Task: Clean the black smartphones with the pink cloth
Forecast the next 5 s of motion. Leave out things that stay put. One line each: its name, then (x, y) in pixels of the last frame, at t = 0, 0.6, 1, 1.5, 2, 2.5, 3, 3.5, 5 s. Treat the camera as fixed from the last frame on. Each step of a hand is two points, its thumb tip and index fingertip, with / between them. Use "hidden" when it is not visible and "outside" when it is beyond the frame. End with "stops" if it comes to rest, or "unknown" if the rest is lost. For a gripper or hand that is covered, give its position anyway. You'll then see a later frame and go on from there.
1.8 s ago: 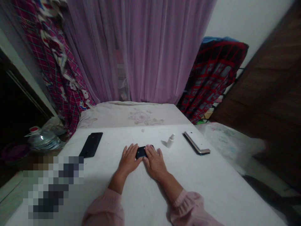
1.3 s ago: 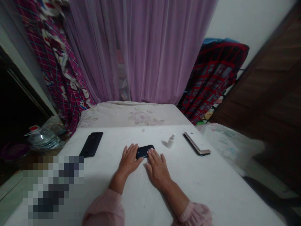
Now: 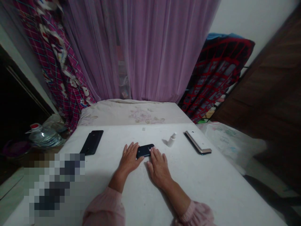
left hand: (142, 156)/(140, 146) (141, 156)/(140, 146) (141, 157)/(140, 146) (141, 157)/(140, 146) (142, 157)/(140, 147) (141, 157)/(140, 147) (141, 157)/(140, 146) (142, 157)/(140, 146) (138, 145)/(144, 155)
right hand: (149, 162)/(150, 150) (147, 161)/(148, 149) (144, 151)/(144, 143) (148, 149)/(147, 143) (148, 169)/(147, 155) (146, 154)/(145, 145) (145, 164)/(143, 151) (150, 163)/(148, 150) (154, 147)/(153, 142)

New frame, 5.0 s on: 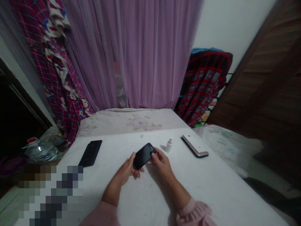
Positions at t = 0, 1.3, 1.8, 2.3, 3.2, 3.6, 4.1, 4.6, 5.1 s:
black smartphone with rounded corners: (143, 156) (194, 136) (193, 139) (197, 144) stops
black rectangular smartphone: (90, 154) (90, 154) (90, 154) (88, 153) (91, 147) (133, 161) (138, 162) (139, 165) (139, 165)
pink cloth: hidden (153, 156) (153, 156) (153, 156) (153, 156) (151, 155) (150, 157) (138, 159) (139, 155)
left hand: (136, 152)/(143, 162) (130, 154)/(133, 150) (130, 154)/(133, 150) (105, 152)/(96, 145) (93, 143)/(94, 144) (132, 158)/(131, 154) (143, 159)/(142, 154) (134, 154)/(134, 155) (137, 150)/(137, 151)
right hand: (152, 154)/(150, 148) (187, 135)/(197, 137) (187, 136)/(198, 137) (177, 162)/(173, 159) (168, 166)/(164, 163) (153, 159)/(153, 154) (152, 156)/(149, 158) (172, 147)/(179, 140) (166, 146)/(172, 137)

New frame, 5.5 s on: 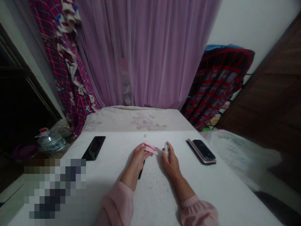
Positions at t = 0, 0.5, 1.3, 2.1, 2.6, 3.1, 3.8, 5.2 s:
pink cloth: (150, 149) (150, 149) (150, 152) (149, 154) (147, 160) (142, 169) (151, 177) (158, 159)
small white spray bottle: (166, 149) (164, 152) (168, 147) (173, 144) (175, 148) (173, 151) stops
left hand: (147, 146)/(146, 143) (147, 147)/(148, 145) (148, 151)/(147, 148) (147, 151)/(146, 149) (145, 158)/(146, 155) (140, 169)/(140, 163) (150, 179)/(145, 162) (136, 178)/(133, 160)
right hand: (163, 152)/(166, 143) (162, 154)/(163, 145) (166, 150)/(166, 140) (168, 143)/(173, 134) (169, 147)/(182, 139) (175, 159)/(183, 151) (157, 178)/(154, 174) (159, 161)/(158, 159)

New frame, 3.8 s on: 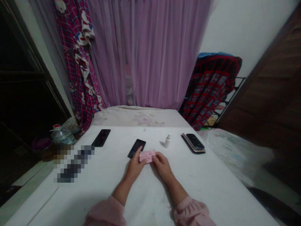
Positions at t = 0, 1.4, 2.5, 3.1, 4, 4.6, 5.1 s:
pink cloth: (147, 156) (154, 145) (146, 146) (141, 148) (147, 152) (144, 156) (144, 157)
left hand: (147, 159)/(143, 147) (136, 160)/(134, 147) (139, 163)/(138, 149) stops
right hand: (152, 156)/(150, 155) (155, 146)/(154, 145) (147, 148)/(144, 147) (145, 149)/(142, 148) (148, 154)/(146, 152) (146, 157)/(143, 156) (147, 159)/(144, 156)

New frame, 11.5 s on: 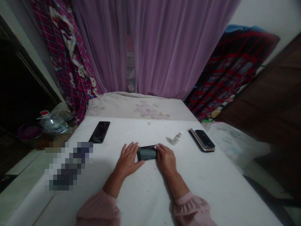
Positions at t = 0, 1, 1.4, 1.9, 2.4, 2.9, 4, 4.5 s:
black rectangular smartphone: (147, 153) (147, 153) (147, 154) (148, 152) (149, 149) stops
pink cloth: (156, 146) (153, 150) (152, 152) (157, 152) (156, 145) (158, 146) (159, 145) (160, 149)
left hand: (143, 160)/(140, 147) (142, 160)/(140, 147) (142, 160)/(140, 147) (141, 158)/(140, 145) (141, 154)/(141, 142) (140, 153)/(141, 140) (143, 153)/(144, 140) (143, 153)/(143, 140)
right hand: (159, 150)/(155, 146) (154, 150)/(152, 149) (154, 153)/(151, 151) (159, 154)/(155, 152) (159, 146)/(154, 145) (159, 147)/(156, 146) (161, 145)/(156, 144) (161, 148)/(158, 151)

